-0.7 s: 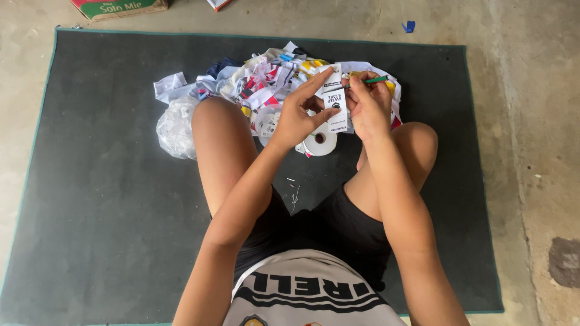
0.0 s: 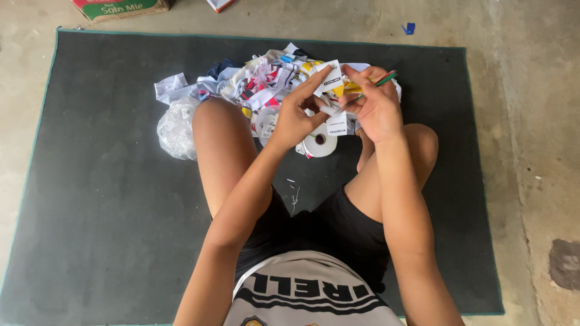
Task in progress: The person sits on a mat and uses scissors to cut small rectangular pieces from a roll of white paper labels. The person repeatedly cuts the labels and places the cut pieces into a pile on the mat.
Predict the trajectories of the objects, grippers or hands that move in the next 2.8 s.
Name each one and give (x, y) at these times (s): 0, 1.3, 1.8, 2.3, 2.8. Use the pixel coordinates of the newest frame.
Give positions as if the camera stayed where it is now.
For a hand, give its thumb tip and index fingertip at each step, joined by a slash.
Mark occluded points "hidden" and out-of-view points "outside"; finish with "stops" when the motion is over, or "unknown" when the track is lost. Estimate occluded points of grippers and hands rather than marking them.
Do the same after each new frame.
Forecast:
green and red thread snips: (377, 83) (400, 93) (399, 97) (377, 100) (346, 120)
white printed label strip: (337, 120) (348, 80) (346, 80) (347, 87) (310, 91)
left hand: (331, 111)/(326, 68) (279, 112)/(276, 106) (274, 128)/(262, 116) (325, 64)/(331, 50) (305, 81)/(301, 59)
right hand: (364, 82)/(365, 75) (385, 94)/(391, 58) (385, 103)/(388, 66) (358, 106)/(358, 72) (325, 126)/(318, 107)

